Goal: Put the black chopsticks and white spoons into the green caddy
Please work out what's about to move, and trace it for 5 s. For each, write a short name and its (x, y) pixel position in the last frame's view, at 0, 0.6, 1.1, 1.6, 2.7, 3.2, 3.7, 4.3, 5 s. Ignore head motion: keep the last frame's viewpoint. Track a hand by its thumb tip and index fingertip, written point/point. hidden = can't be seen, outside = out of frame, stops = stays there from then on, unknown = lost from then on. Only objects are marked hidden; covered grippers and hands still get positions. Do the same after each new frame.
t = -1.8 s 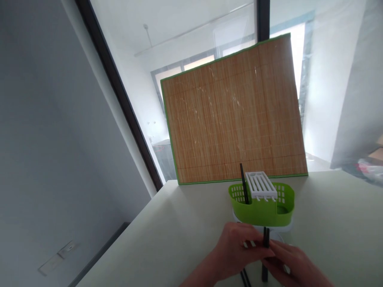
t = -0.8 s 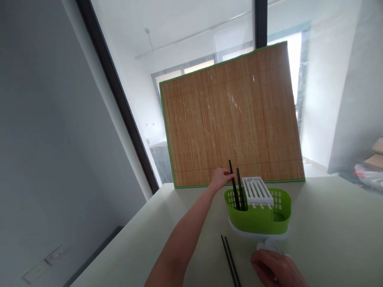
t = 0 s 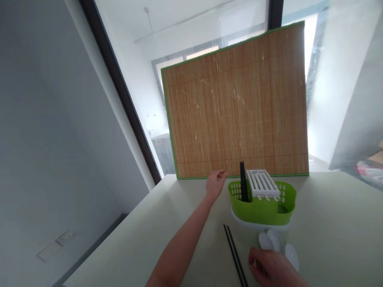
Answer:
pair of black chopsticks: (236, 256) (222, 254) (229, 235) (238, 240) (234, 162) (240, 182) (243, 185) stops
white spoon: (276, 244) (276, 244) hidden hidden hidden hidden hidden hidden (258, 242)
left hand: (227, 174)/(226, 173) (208, 204)/(212, 201) (208, 202)/(212, 200) (240, 222)/(241, 216) (231, 148)/(230, 147) (242, 173)/(240, 175) (237, 177)/(236, 176) (231, 214)/(233, 210) (248, 221)/(249, 220)
right hand: (256, 266)/(251, 267) (243, 269)/(238, 262) (237, 240)/(233, 237) (242, 244)/(235, 241) (271, 232)/(266, 231) (273, 233)/(267, 230) (272, 237)/(267, 239) (268, 234)/(268, 239) (265, 233)/(261, 224)

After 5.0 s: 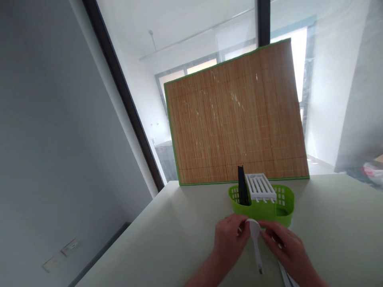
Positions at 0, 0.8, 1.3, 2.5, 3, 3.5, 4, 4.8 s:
white spoon: (256, 242) (235, 181) (238, 193) stops
white spoon: (290, 263) (290, 263) (290, 263) (298, 265) (264, 233) (249, 245) (226, 185) (238, 191)
left hand: (247, 223)/(248, 222) (228, 165)/(227, 167) (231, 182)/(230, 184) (230, 217)/(234, 211) (240, 220)/(242, 212) (244, 232)/(248, 227) (213, 178)/(213, 176) (232, 184)/(231, 185)
right hand: (264, 234)/(260, 226) (277, 226)/(274, 226) (278, 230)/(278, 234) (292, 245)/(302, 253) (272, 211)/(271, 211) (255, 231)/(250, 225) (286, 227)/(286, 226) (283, 235)/(280, 234)

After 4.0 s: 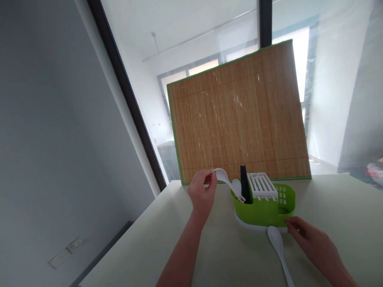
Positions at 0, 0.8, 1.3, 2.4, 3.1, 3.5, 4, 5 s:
white spoon: (229, 183) (239, 190) stops
white spoon: (280, 251) (280, 251) (280, 251) (264, 247) (255, 247) (228, 181) (239, 191) (236, 191)
left hand: (215, 176)/(216, 174) (234, 183)/(233, 184) (229, 192)/(229, 191) (236, 216)/(238, 214) (248, 230)/(254, 221) (215, 174)/(217, 167) (233, 181)/(234, 180) (231, 221)/(234, 212)
right hand: (287, 225)/(287, 225) (284, 233)/(281, 232) (279, 232)/(279, 238) (264, 240)/(272, 250) (250, 237)/(258, 244) (258, 231)/(256, 230) (257, 234)/(254, 232) (257, 204)/(285, 194)

